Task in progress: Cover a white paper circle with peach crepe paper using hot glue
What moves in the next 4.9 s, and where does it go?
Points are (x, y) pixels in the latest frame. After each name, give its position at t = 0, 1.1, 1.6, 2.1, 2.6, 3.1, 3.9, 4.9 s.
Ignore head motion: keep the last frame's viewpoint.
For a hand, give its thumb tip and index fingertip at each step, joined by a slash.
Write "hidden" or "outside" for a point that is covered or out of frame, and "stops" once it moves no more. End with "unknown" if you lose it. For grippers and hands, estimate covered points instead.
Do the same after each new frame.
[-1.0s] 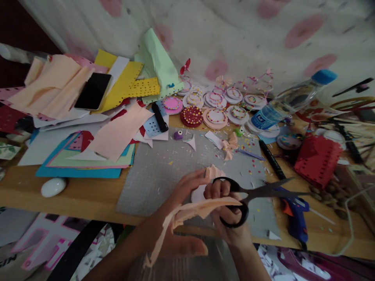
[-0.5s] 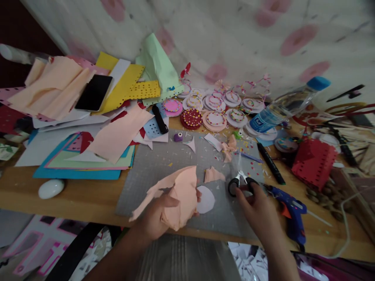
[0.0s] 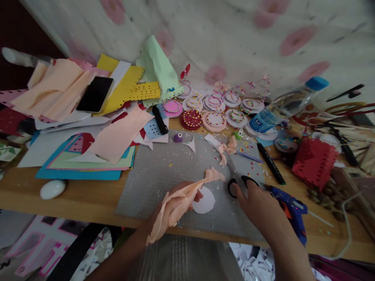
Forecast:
disc wrapped in peach crepe paper: (180, 201) (197, 204) (197, 212) (197, 209) (196, 206) (195, 200) (192, 198) hidden
right hand: (237, 185)/(244, 189) (231, 229)/(214, 228) (215, 227)/(204, 204) (222, 221)/(210, 207) (211, 198)/(206, 196) (205, 191)/(199, 190) (203, 190)/(200, 191) unknown

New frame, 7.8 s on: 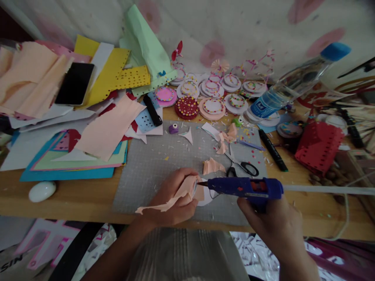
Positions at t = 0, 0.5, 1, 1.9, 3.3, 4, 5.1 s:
blue hot glue gun: (252, 190) (248, 185) (254, 196) (257, 193) (275, 195) (299, 193) (306, 209)
disc wrapped in peach crepe paper: (188, 189) (188, 189) (189, 189) (188, 189) (175, 191) (172, 187) (172, 194)
left hand: (191, 201)/(199, 176) (192, 201)/(200, 176) (192, 201)/(199, 176) (192, 201)/(198, 176) (179, 213)/(190, 175) (171, 202)/(185, 173) (155, 180)/(187, 177)
right hand: (242, 195)/(247, 189) (240, 192)/(247, 190) (243, 202)/(248, 191) (240, 198)/(248, 192) (260, 198)/(259, 201) (288, 190)/(289, 208) (184, 188)/(187, 188)

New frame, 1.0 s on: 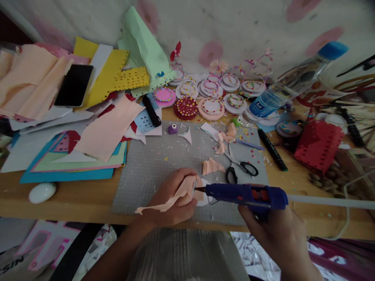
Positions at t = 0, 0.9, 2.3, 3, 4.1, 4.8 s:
blue hot glue gun: (253, 196) (255, 193) (269, 189) (296, 190) (304, 206) (304, 206)
disc wrapped in peach crepe paper: (188, 189) (187, 189) (174, 191) (171, 188) (171, 194) (167, 194)
left hand: (192, 201)/(198, 177) (191, 201)/(197, 176) (178, 213)/(189, 175) (170, 203)/(184, 173) (154, 181)/(186, 178) (165, 167)/(182, 178)
right hand: (242, 202)/(248, 191) (239, 198)/(247, 192) (259, 198)/(258, 200) (288, 189)/(289, 207) (182, 188)/(186, 188) (181, 194)/(172, 192)

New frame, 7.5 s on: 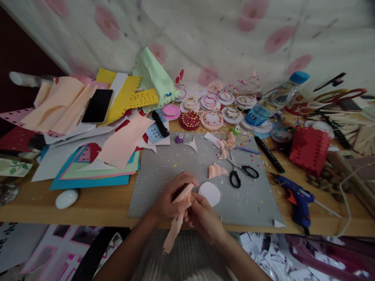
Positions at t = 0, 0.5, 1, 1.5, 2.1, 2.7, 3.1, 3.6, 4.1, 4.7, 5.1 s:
disc wrapped in peach crepe paper: (184, 198) (181, 196) (198, 219) (196, 216) (197, 212) (209, 218) (206, 219) (201, 224) (198, 221) (197, 209) (183, 184)
left hand: (191, 204)/(198, 187) (182, 195)/(195, 187) (206, 229)/(212, 205) (203, 220)/(206, 204) (203, 215)/(204, 205) (208, 228)/(227, 205) (217, 266)/(215, 194) (209, 277)/(213, 201) (209, 267)/(211, 202) (193, 219)/(194, 190) (182, 198)/(177, 186)
right hand: (188, 191)/(183, 204) (212, 190)/(213, 194) (209, 205)/(199, 191) (205, 206)/(199, 197) (201, 210)/(200, 203) (216, 216)/(200, 188) (205, 235)/(204, 189) (200, 234)/(193, 191) (196, 224)/(196, 185) (213, 195)/(197, 182) (228, 188)/(220, 176)

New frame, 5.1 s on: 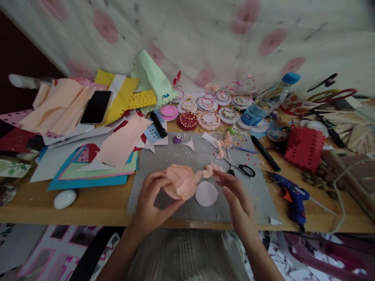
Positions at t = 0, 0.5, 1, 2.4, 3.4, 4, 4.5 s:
black-handled scissors: (233, 166) (234, 167) (236, 180) (229, 220) (202, 216) (202, 212) (202, 211)
disc wrapped in peach crepe paper: (180, 183) (183, 193) stops
left hand: (179, 197)/(174, 185) (181, 212)/(183, 207) (193, 199)/(196, 197) (189, 196)/(197, 191) (185, 198)/(190, 201) (185, 200)/(191, 201) (186, 202)/(191, 203)
right hand: (224, 186)/(216, 175) (234, 177)/(237, 179) (248, 196)/(249, 195) (238, 228)/(225, 245) (205, 218)/(201, 238) (206, 214)/(199, 236) (206, 212)/(200, 235)

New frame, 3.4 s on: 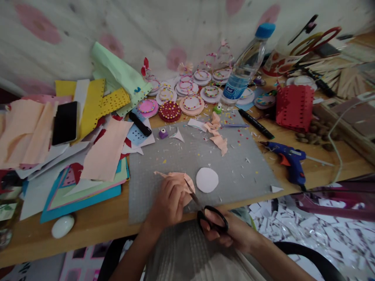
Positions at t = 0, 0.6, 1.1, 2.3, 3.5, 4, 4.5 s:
black-handled scissors: (201, 208) (199, 205) (198, 205) (234, 180) (238, 157) (219, 182) (222, 183)
disc wrapped in peach crepe paper: (181, 188) (181, 189) (182, 189) (178, 193) (177, 195) (182, 195) (183, 200)
white paper circle: (207, 180) (207, 180) (207, 180) (207, 180) (213, 146) stops
long peach crepe paper strip: hidden hidden hidden (68, 238) (196, 147) stops
left hand: (182, 194)/(187, 195) (182, 196)/(188, 195) (183, 198)/(188, 198) (73, 203)/(72, 214) (175, 208)/(163, 181) (178, 190)/(175, 180) (178, 196)/(181, 179)
right hand: (204, 209)/(207, 228) (204, 205)/(204, 227) (203, 204)/(204, 226) (242, 186)/(234, 203) (227, 165)/(223, 161) (201, 189)/(208, 187) (200, 192)/(207, 189)

